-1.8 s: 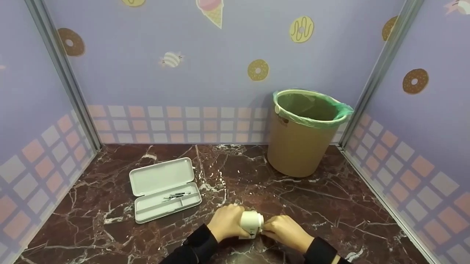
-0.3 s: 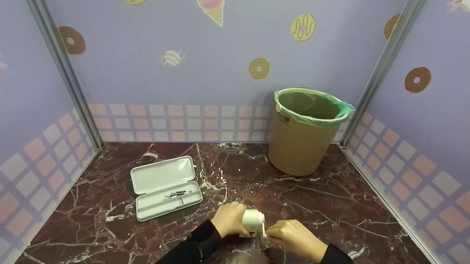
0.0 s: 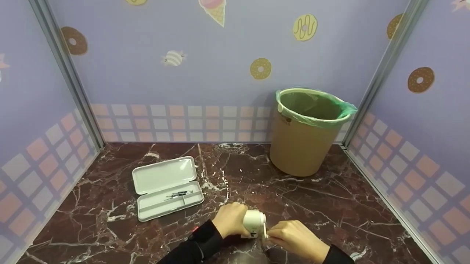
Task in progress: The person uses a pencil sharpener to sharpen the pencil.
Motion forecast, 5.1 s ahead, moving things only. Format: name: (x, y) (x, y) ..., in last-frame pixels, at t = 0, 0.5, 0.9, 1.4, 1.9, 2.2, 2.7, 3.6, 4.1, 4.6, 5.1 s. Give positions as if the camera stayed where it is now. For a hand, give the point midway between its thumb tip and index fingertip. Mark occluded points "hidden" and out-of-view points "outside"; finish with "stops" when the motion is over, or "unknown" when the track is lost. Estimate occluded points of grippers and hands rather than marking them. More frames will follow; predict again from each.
right hand: (267, 236) (267, 232) (267, 232) (267, 232) (268, 223) (267, 219) (267, 211) (266, 203) (266, 202) (264, 205) (263, 210)

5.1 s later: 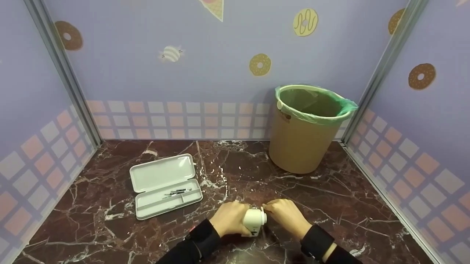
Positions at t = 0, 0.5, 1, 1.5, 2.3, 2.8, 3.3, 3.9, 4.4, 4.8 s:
right hand: (263, 208) (267, 218) (265, 223) (263, 231) (266, 237) (268, 233) (268, 224) (266, 205) (265, 200) (263, 200)

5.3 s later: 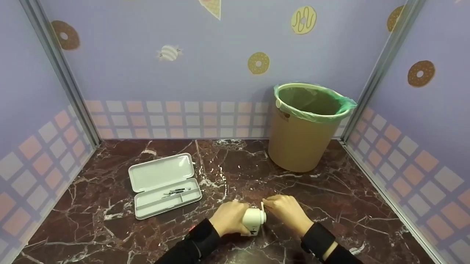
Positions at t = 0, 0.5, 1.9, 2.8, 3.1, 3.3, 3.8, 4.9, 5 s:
right hand: (260, 201) (262, 212) (265, 235) (266, 208) (264, 202) (263, 199) (261, 200) (266, 218) (265, 221)

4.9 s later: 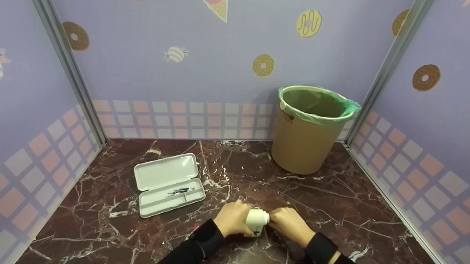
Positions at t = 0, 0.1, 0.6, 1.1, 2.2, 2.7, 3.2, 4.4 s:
right hand: (269, 219) (268, 221) (268, 231) (271, 237) (269, 215) (267, 201) (265, 199) (269, 217)

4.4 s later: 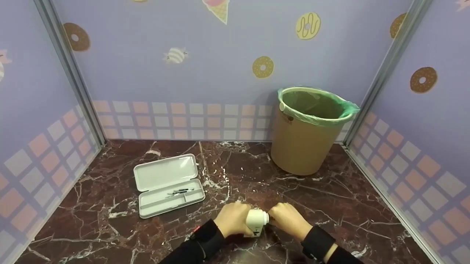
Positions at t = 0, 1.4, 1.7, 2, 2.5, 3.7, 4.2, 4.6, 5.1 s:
right hand: (269, 217) (270, 230) (270, 218) (268, 207) (267, 202) (266, 230) (269, 238) (270, 224) (269, 205)

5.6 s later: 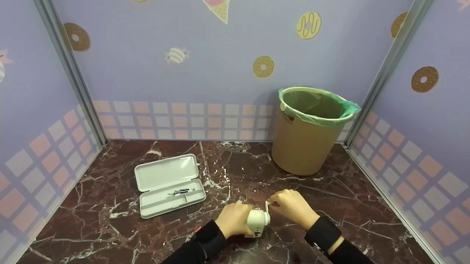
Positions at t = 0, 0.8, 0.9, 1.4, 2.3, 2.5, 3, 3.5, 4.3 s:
right hand: (269, 203) (271, 218) (271, 219) (266, 226) (272, 233) (271, 224) (269, 207) (267, 200) (271, 217)

